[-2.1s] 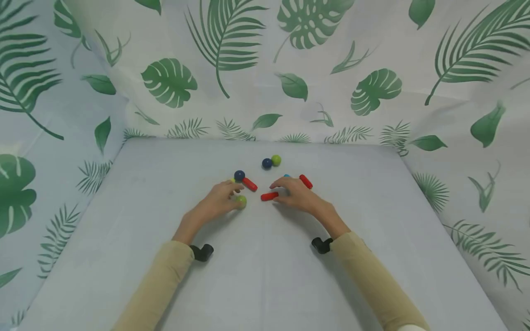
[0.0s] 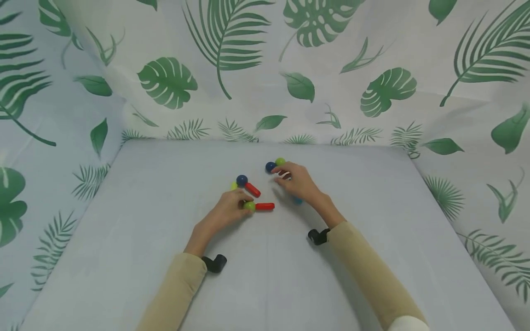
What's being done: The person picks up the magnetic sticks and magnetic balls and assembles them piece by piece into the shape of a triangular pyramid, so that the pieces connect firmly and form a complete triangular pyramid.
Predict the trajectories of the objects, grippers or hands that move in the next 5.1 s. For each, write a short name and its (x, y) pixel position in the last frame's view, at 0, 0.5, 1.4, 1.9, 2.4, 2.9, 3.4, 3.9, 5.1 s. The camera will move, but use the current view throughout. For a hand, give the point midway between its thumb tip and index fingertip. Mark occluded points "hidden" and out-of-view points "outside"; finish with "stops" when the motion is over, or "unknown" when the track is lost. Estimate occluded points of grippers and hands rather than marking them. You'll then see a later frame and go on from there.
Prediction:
red magnetic stick: (265, 207) (265, 207) (265, 205) (265, 205) (265, 204) (265, 204) (263, 209) (258, 214) (257, 215)
dark blue magnetic ball: (271, 167) (271, 167) (267, 173) (274, 182) (278, 192) (280, 201) (278, 212) (269, 225) (267, 228)
right hand: (282, 176) (280, 166) (273, 175) (278, 184) (282, 195) (285, 203) (285, 213) (278, 225) (265, 188)

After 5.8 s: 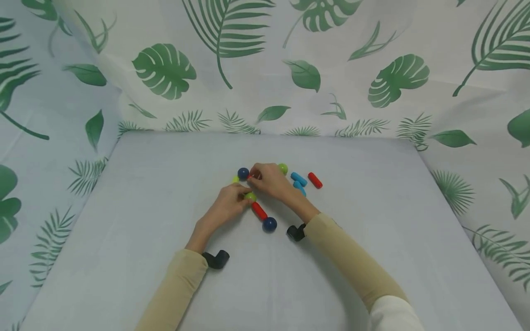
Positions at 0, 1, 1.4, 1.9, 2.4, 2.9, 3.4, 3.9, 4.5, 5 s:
dark blue magnetic ball: (270, 224) (270, 224) (270, 224) (270, 224) (270, 224) (272, 223) (273, 223) (275, 221) (278, 217) (280, 217)
red magnetic stick: (253, 179) (262, 183) (264, 191) (263, 196) (266, 196) (265, 194) (261, 194) stops
green magnetic ball: (282, 169) (282, 169) (282, 169) (282, 169) (282, 169) (282, 169) (282, 169) (281, 170) (275, 172) (271, 182)
right hand: (258, 178) (268, 185) (271, 193) (269, 197) (282, 193) (296, 189) (301, 181) (291, 170) (283, 172) (280, 182)

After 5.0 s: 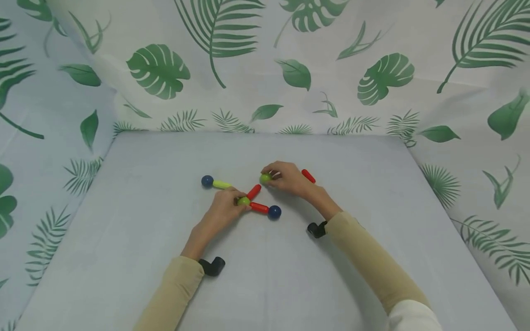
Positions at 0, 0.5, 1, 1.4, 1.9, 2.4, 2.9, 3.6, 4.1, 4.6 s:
light blue magnetic stick: (294, 189) (294, 189) (294, 189) (294, 189) (291, 184) (286, 186) (279, 187) (271, 189) stops
right hand: (274, 178) (277, 180) (288, 179) (295, 181) (297, 184) (294, 185) (286, 185) (279, 185) (280, 187) (286, 185)

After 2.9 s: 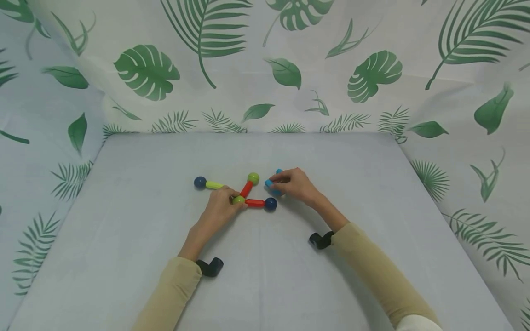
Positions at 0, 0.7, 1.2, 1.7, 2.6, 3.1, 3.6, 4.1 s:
light blue magnetic stick: (272, 187) (264, 188) stops
light blue magnetic stick: (280, 172) (280, 172) (280, 172) (280, 172) (283, 176) (282, 174) (273, 174) (262, 171)
right hand: (279, 184) (272, 185) (273, 186) (279, 184) (292, 171) (290, 174) (283, 173) (271, 174)

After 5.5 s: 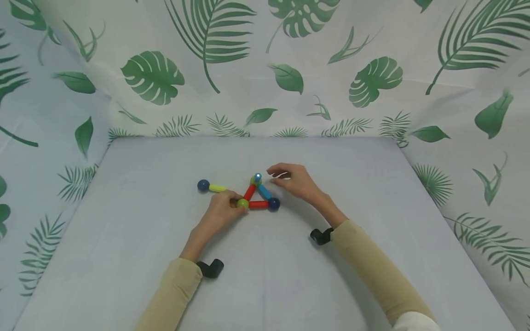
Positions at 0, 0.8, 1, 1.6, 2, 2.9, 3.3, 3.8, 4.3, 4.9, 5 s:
red magnetic stick: (305, 175) (305, 175) (305, 175) (303, 175) (302, 176) (283, 184) (276, 187) (266, 189) (253, 193) (249, 193) (249, 192)
right hand: (279, 177) (304, 173) (307, 173) (311, 176) (309, 177) (292, 182) (286, 185) (276, 189) (263, 192) (259, 193) (259, 193)

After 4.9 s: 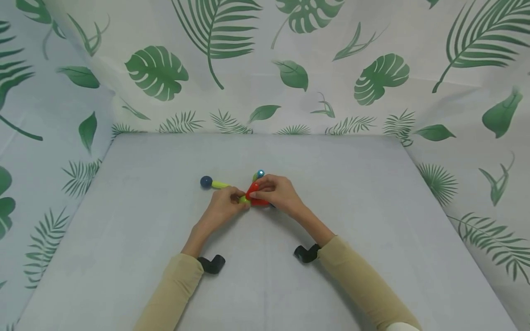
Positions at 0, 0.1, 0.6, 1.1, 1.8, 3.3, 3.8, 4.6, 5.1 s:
green magnetic ball: (244, 200) (245, 201) (246, 199) (249, 190) (247, 177) stops
red magnetic stick: (260, 202) (260, 202) (261, 202) (262, 198) (254, 189) stops
dark blue magnetic ball: (273, 205) (273, 205) (277, 203) (276, 205) (261, 201) stops
green magnetic ball: (257, 177) (257, 177) (261, 178) (275, 179) stops
light blue magnetic stick: (260, 174) (260, 174) (265, 175) (273, 174) stops
red magnetic stick: (253, 190) (252, 190) (254, 189) (256, 184) (255, 173) stops
yellow-green magnetic stick: (220, 185) (220, 185) (220, 185) (220, 185) hidden (226, 179) (240, 179) (258, 187) (263, 188)
left hand: (256, 201) (256, 201) (257, 198) (260, 189) (248, 175) (231, 180) (246, 180) (269, 184) (275, 183)
right hand: (262, 191) (262, 191) (278, 186) (289, 180) stops

